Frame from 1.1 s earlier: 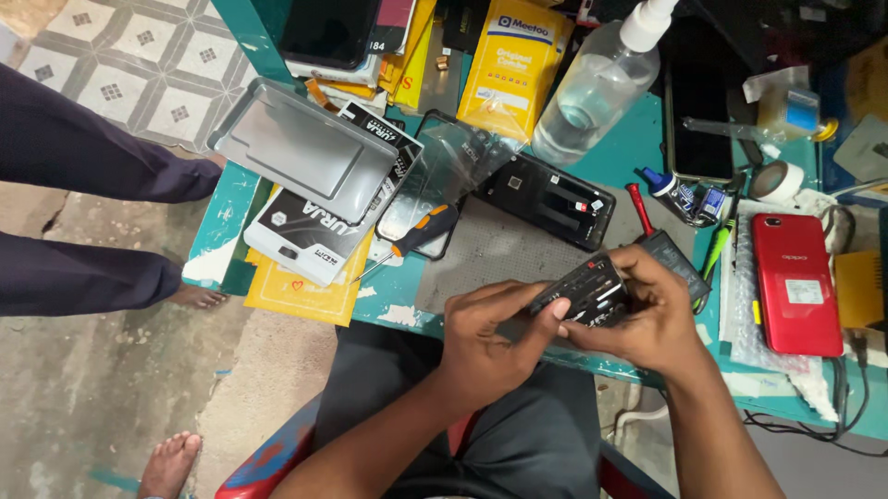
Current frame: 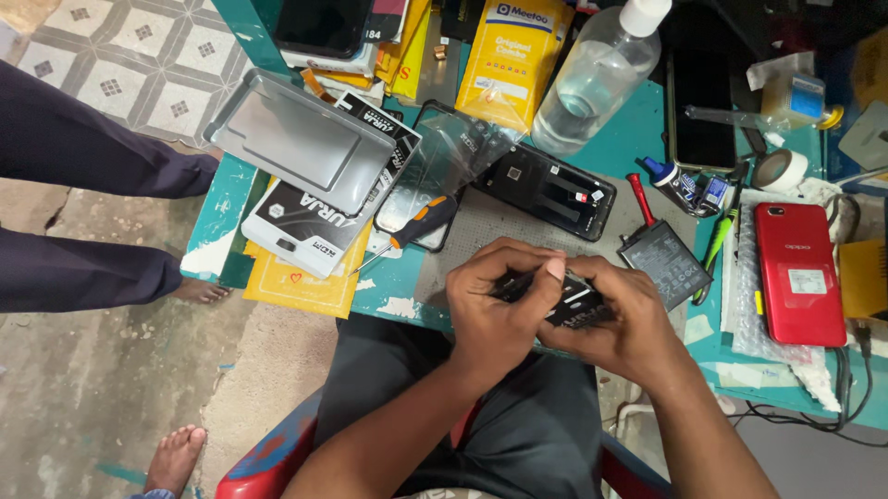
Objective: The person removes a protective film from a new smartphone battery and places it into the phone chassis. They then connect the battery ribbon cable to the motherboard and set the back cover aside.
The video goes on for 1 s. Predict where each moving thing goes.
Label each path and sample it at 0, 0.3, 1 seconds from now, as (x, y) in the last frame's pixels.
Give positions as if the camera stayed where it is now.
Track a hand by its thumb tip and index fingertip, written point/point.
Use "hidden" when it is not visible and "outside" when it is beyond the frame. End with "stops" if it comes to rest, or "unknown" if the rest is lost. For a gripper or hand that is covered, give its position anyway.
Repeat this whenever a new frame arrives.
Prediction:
black smartphone battery with white print: (562, 295) (580, 313) (511, 271)
left hand: (558, 265)/(552, 265) (607, 309)/(595, 282) (488, 307)/(489, 282)
right hand: (542, 327)/(559, 271) (574, 317)/(597, 286) (517, 314)/(507, 239)

